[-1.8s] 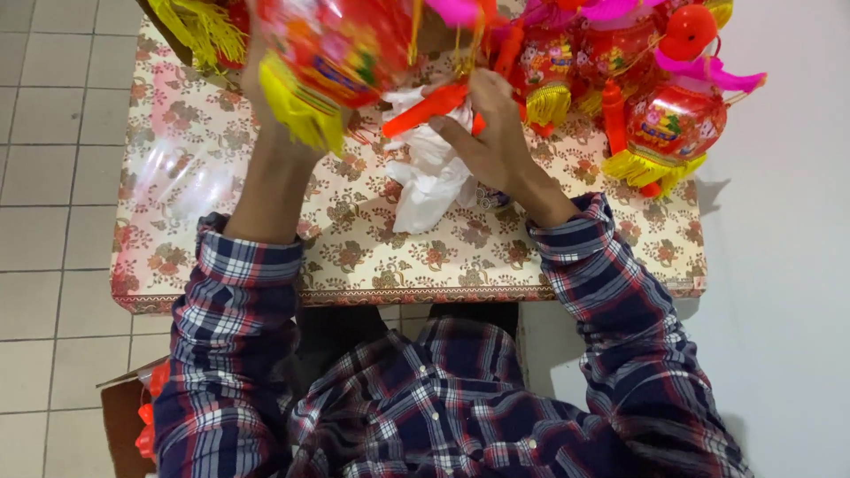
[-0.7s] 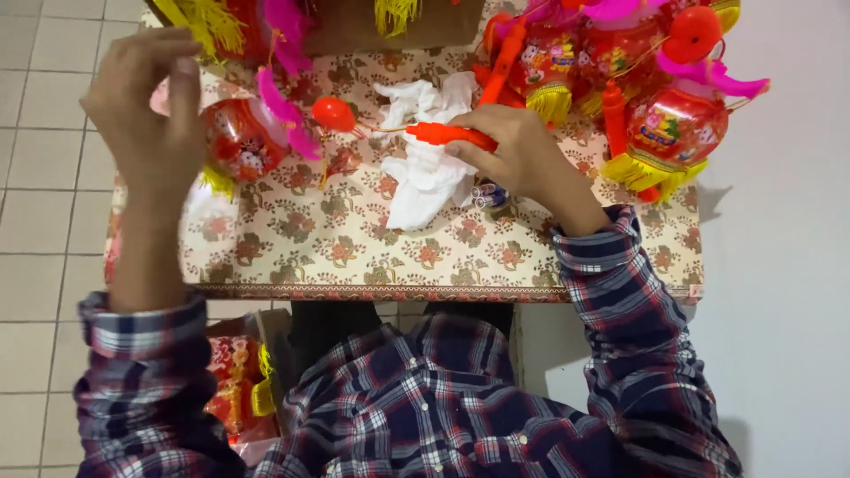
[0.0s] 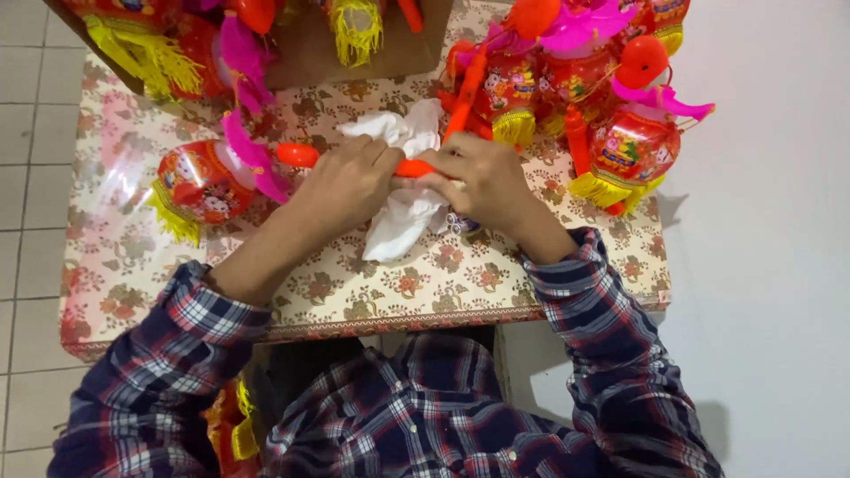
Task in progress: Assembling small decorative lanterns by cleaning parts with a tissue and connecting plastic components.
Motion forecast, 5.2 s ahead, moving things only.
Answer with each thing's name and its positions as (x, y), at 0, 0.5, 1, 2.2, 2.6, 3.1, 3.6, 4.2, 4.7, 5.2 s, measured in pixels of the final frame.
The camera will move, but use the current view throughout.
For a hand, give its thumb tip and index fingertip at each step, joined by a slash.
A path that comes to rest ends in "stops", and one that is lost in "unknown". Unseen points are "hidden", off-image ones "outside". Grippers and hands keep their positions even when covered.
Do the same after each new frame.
orange plastic handle tube: (432, 169) (438, 156) (430, 158) (432, 170) (424, 167) (464, 140) (390, 160) (406, 182) stops
small orange handle cap on a cord: (385, 163) (383, 159) hidden hidden hidden hidden hidden (370, 152) stops
blue and white battery: (457, 218) (457, 218) (457, 218) (457, 218) (457, 218) (457, 218) (457, 209) (455, 197) (465, 147) (430, 174)
left hand: (410, 182)/(388, 164) (405, 169)/(396, 145) (404, 166)/(395, 144) (393, 164)/(378, 189) (399, 165)/(392, 174) (378, 146)/(375, 160) (385, 164)/(400, 142) (418, 197)/(423, 167) (415, 191)/(408, 170) (416, 190)/(417, 162)
right hand: (417, 181)/(419, 162) (424, 169)/(428, 147) (426, 164)/(425, 141) (426, 160)/(444, 177) (421, 176)/(419, 149) (452, 148)/(461, 122) (423, 201)/(430, 188) (454, 214)/(452, 195) (479, 138)/(484, 133) (436, 182)/(433, 168)

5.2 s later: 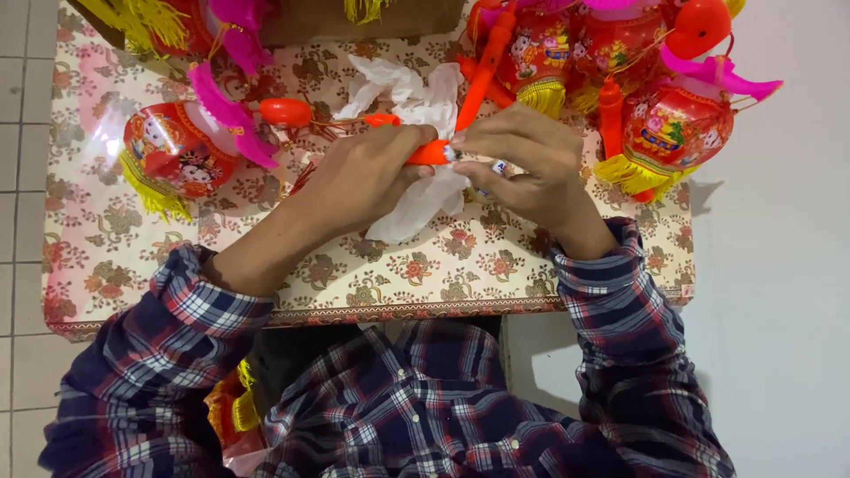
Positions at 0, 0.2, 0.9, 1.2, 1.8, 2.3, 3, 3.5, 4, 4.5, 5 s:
orange plastic handle tube: (417, 154) (415, 148) (415, 146) (417, 151) (347, 117) (359, 122) (484, 80) (457, 115) (454, 123) (463, 127) (464, 126)
small orange handle cap on a cord: (382, 119) (382, 119) (382, 119) (382, 119) (382, 119) (382, 119) (387, 121) (399, 114) (397, 122) stops
blue and white battery: (495, 171) (495, 171) (475, 132) (452, 147) (365, 103) (354, 108) (482, 40) (420, 115) hidden hidden hidden
left hand: (430, 168)/(433, 136) (429, 164)/(431, 129) (427, 163)/(425, 138) (428, 167)/(427, 135) (363, 126)/(354, 132) (356, 128)/(391, 110) (381, 127)/(378, 110) (398, 122)/(404, 99) (402, 127)/(409, 106) (407, 131)/(411, 107) (409, 128)/(415, 111)
right hand: (455, 162)/(453, 145) (493, 133)/(497, 130) (489, 134)/(513, 110) (448, 159)/(458, 143) (391, 215)/(386, 164) (380, 159)/(377, 104) (474, 98)/(462, 85) (443, 123)/(435, 97) (441, 126)/(439, 93) (440, 142)/(448, 112) (438, 138)/(445, 111)

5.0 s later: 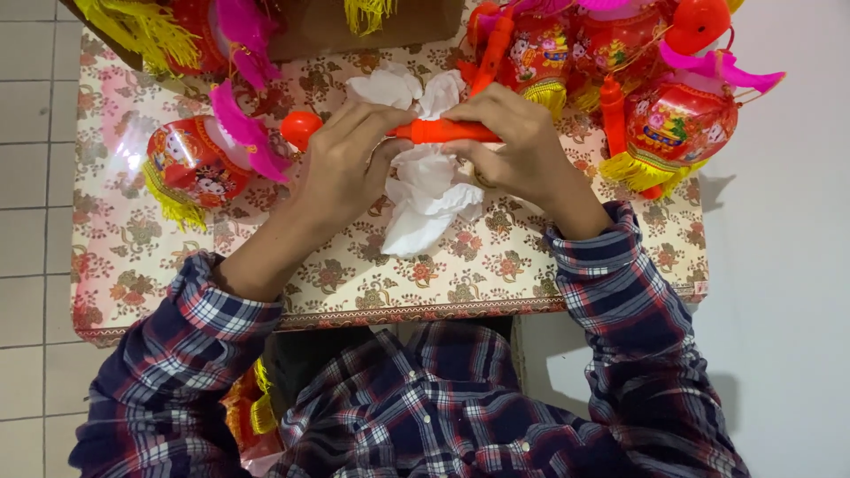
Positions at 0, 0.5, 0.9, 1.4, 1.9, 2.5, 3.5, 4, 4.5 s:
red lantern with pink top and yellow fringe: (201, 161) (201, 161) (201, 161) (201, 161) (201, 161) (201, 161) (249, 136) (298, 137) (295, 139)
orange plastic handle tube: (465, 131) (464, 130) (462, 132) (461, 129) (464, 135) (451, 144) (462, 115) (457, 113) (461, 118)
small orange handle cap on a cord: (401, 130) (402, 128) (402, 126) (395, 123) (398, 128) hidden (421, 64) (431, 63) (440, 70)
left hand: (411, 135)/(416, 118) (411, 134)/(414, 114) (409, 136)/(408, 115) (406, 129)/(409, 111) (408, 135)/(412, 118) (424, 149)/(417, 126) (265, 152)/(229, 85) (270, 150)/(247, 99) (262, 143)/(248, 100)
right hand: (441, 144)/(446, 117) (442, 144)/(446, 118) (437, 149)/(449, 117) (445, 143)/(449, 115) (444, 145)/(451, 127) (450, 138)/(464, 160) (466, 119)/(446, 99) (461, 120)/(445, 107) (468, 115)/(449, 115)

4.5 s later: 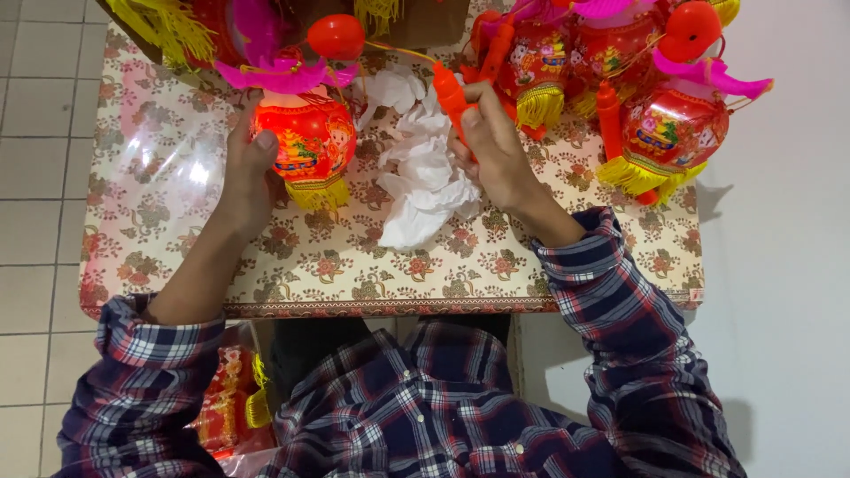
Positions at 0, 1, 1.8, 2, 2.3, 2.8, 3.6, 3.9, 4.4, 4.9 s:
red lantern with pink top and yellow fringe: (303, 135) (222, 132) stops
orange plastic handle tube: (460, 117) (473, 122) (453, 144) (448, 142) (444, 142) (442, 140) (457, 138) (458, 141) (455, 141) (445, 141)
small orange handle cap on a cord: (440, 70) (424, 103) (407, 138) hidden hidden hidden hidden hidden hidden hidden
left hand: (270, 136)/(260, 97) (257, 185)/(221, 83) (401, 160)/(393, 119) (433, 149)/(415, 124) (435, 151)/(417, 124) (427, 147)/(417, 122) stops
right hand: (466, 113)/(449, 114) (462, 120)/(452, 105) (448, 144)/(441, 143) (448, 135)/(443, 146) (434, 146)/(440, 133) (449, 138)/(445, 133) (442, 139)/(443, 124) (434, 153)/(438, 118) (433, 150)/(441, 123) (432, 148)/(441, 128)

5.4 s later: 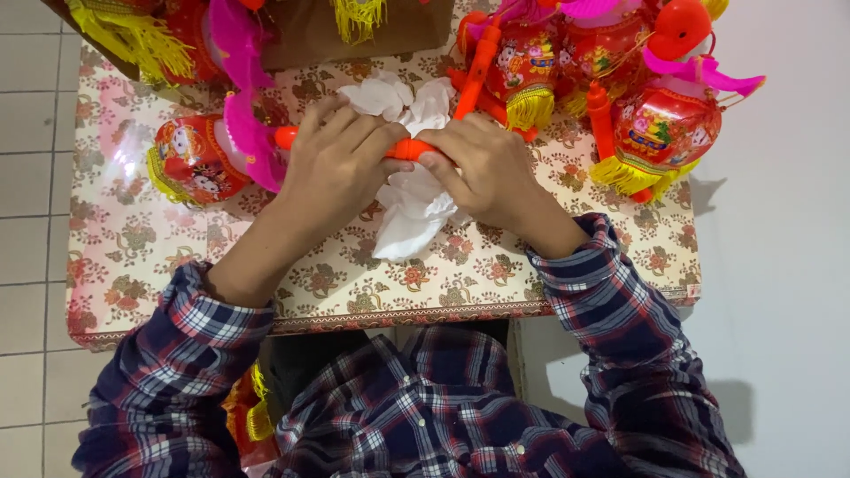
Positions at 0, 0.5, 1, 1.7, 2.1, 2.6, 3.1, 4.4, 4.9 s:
orange plastic handle tube: (425, 151) (428, 157) (442, 144) (414, 158) (394, 123) (392, 128) (381, 136) (337, 101) (423, 152)
blue and white battery: hidden hidden (398, 138) (441, 156) (488, 149) hidden hidden hidden hidden
left hand: (413, 163)/(400, 133) (409, 155)/(381, 151) (387, 133)/(369, 145) (418, 161)/(419, 129) (398, 141)/(393, 102) (399, 138)/(386, 115) (382, 136)/(403, 132) (336, 128)/(346, 107) (402, 161)/(426, 133)
right hand: (423, 156)/(418, 140) (416, 166)/(416, 139) (419, 152)/(420, 130) (428, 165)/(442, 145) (477, 157)/(483, 147) (468, 175)/(460, 154) (443, 136)/(414, 132) (454, 164)/(467, 147) (419, 168)/(406, 121)

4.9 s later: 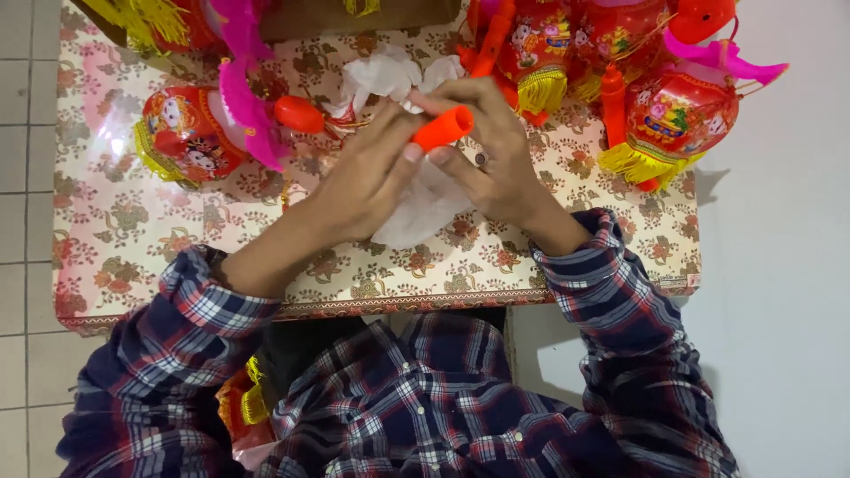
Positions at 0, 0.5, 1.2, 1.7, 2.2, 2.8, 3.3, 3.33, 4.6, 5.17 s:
orange plastic handle tube: (436, 133) (498, 81) (457, 108) (459, 116) (459, 123) (464, 101) (459, 90) (459, 90) (444, 120) (445, 158)
small orange handle cap on a cord: (395, 128) (394, 129) (395, 110) (397, 115) (392, 111) (381, 101) (373, 96) (373, 96) (386, 119) (396, 153)
left hand: (415, 142)/(437, 113) (369, 133)/(382, 108) (396, 119)/(404, 94) (401, 120)/(409, 97) (397, 118)/(403, 96) (387, 106)/(387, 83) (380, 101)/(379, 78) (380, 101)/(378, 78) (410, 125)/(406, 109) (392, 146)/(389, 120)
right hand: (432, 150)/(418, 100) (495, 84)/(474, 50) (474, 101)/(443, 89) (448, 124)/(454, 104) (442, 137)/(459, 103) (479, 106)/(490, 83) (492, 96)/(498, 71) (491, 95)/(498, 71) (445, 134)/(443, 108) (451, 149)/(438, 149)

